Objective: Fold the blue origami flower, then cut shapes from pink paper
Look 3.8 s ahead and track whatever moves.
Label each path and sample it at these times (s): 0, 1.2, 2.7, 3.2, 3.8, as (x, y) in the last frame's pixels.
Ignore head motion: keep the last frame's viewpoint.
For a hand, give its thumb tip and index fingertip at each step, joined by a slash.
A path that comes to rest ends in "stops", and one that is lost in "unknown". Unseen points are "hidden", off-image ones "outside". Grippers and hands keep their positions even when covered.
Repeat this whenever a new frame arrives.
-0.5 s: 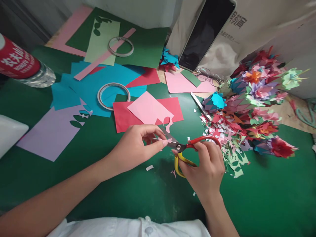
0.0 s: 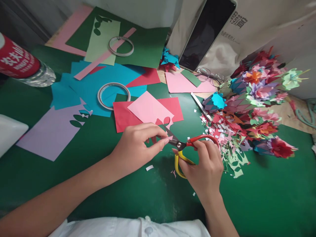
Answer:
red and yellow handled scissors: (182, 147) (182, 147) (181, 146) (187, 145) (190, 144)
left hand: (166, 138)/(166, 140) (165, 142)/(167, 143) (166, 140)/(168, 145) (165, 136)/(164, 142) (153, 126)/(151, 115)

